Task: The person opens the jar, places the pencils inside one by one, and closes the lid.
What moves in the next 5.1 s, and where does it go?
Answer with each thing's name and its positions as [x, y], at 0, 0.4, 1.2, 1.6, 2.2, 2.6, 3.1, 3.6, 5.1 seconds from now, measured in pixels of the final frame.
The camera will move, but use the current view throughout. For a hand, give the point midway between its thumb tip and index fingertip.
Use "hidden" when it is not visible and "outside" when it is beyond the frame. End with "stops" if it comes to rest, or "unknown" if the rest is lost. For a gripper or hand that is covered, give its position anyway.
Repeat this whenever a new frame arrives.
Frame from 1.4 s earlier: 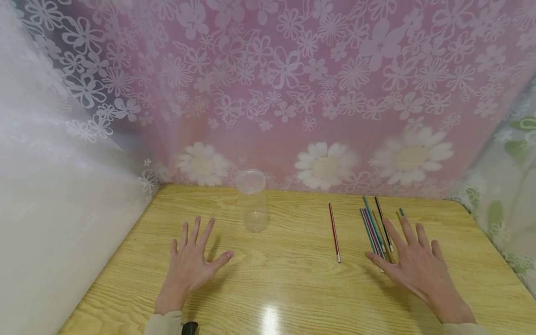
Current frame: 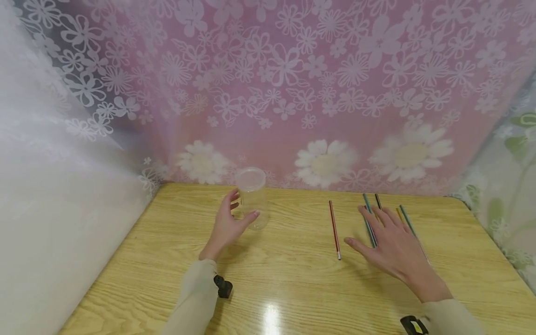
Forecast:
clear plastic jar: [254, 203] [254, 202] [267, 228] [273, 235] [274, 235] [276, 234] [275, 234] [276, 234] [276, 230]
translucent round jar lid: [250, 179] [251, 179] [266, 204] [272, 212] [274, 212] [276, 211] [275, 210] [276, 210] [275, 206]
left hand: [253, 199] [262, 200] [279, 225] [285, 231] [287, 231] [290, 229] [290, 232] [291, 233] [288, 225]
right hand: [357, 222] [352, 221] [334, 218] [317, 218] [291, 212] [279, 209] [269, 211] [269, 210] [280, 205]

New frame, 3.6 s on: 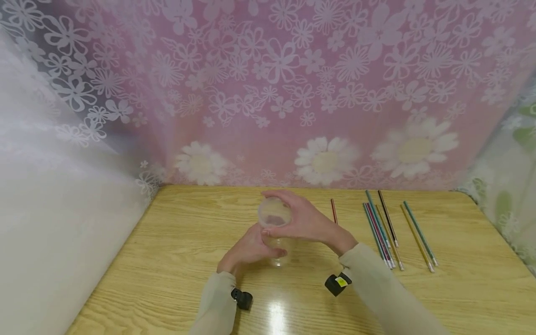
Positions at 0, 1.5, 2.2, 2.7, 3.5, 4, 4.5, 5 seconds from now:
right hand: [268, 212] [280, 207] stops

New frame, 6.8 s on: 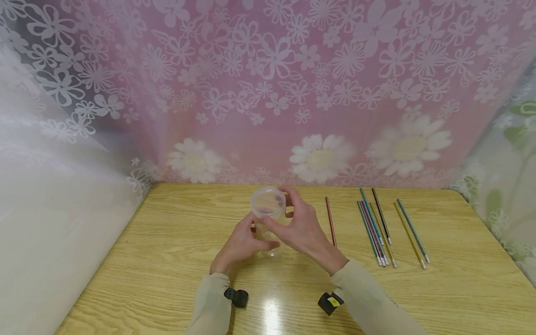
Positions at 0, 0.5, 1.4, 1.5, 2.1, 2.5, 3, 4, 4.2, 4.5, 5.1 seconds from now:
clear plastic jar: [270, 227] [270, 227] [270, 228] [270, 228] [269, 227] [265, 221] [267, 221] [263, 214] stops
translucent round jar lid: [268, 201] [269, 201] [268, 202] [268, 201] [269, 200] [270, 198] [271, 200] [287, 215] [293, 223] [298, 233] [302, 254]
left hand: [281, 226] [281, 226] [282, 225] [281, 226] [279, 224] [274, 219] [275, 217] [271, 211] stops
right hand: [275, 203] [276, 203] [271, 206] [272, 206] [273, 205] [275, 205] [277, 206] [294, 225] [301, 231] [307, 243] [310, 263]

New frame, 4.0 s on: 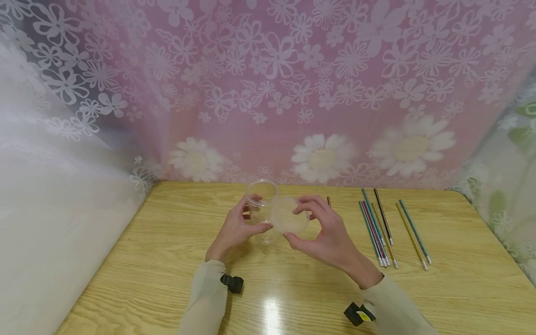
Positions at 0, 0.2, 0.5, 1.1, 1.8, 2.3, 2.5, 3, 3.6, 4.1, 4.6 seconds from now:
translucent round jar lid: [289, 215] [295, 222] [300, 232] [303, 253] [301, 273] [301, 278] stops
right hand: [296, 224] [302, 231] [309, 243] [312, 263] [308, 280] [308, 286] [309, 288] [306, 282] [315, 258] [336, 239] [367, 218]

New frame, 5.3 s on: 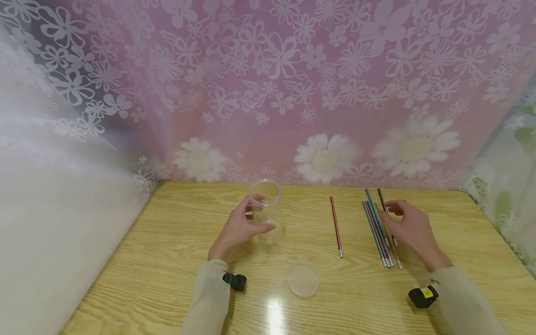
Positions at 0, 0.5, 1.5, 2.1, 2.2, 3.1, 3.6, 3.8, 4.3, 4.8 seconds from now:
yellow pencil: [388, 234] [388, 235] [395, 235] [392, 232] [391, 233] [391, 231] [387, 223] [387, 220] [386, 219] [384, 215]
right hand: [386, 209] [384, 214] [388, 213] [390, 208] [390, 208] [402, 204] [404, 199] [406, 197] [408, 196] [409, 194]

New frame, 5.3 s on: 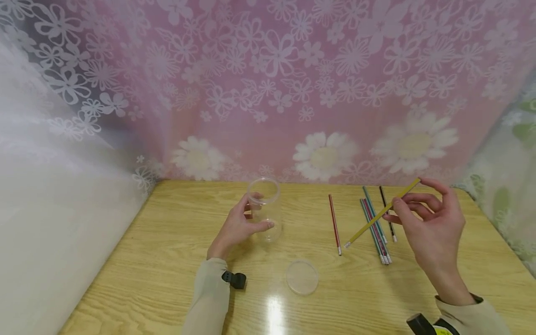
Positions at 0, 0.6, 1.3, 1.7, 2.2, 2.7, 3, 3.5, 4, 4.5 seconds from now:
yellow pencil: [383, 212] [371, 190] [354, 172] [339, 163] [314, 157] [294, 166] [289, 170] [275, 186] [270, 204] [271, 209]
right hand: [410, 189] [401, 170] [387, 151] [371, 142] [342, 137] [318, 142] [307, 146] [285, 160] [275, 175] [272, 187]

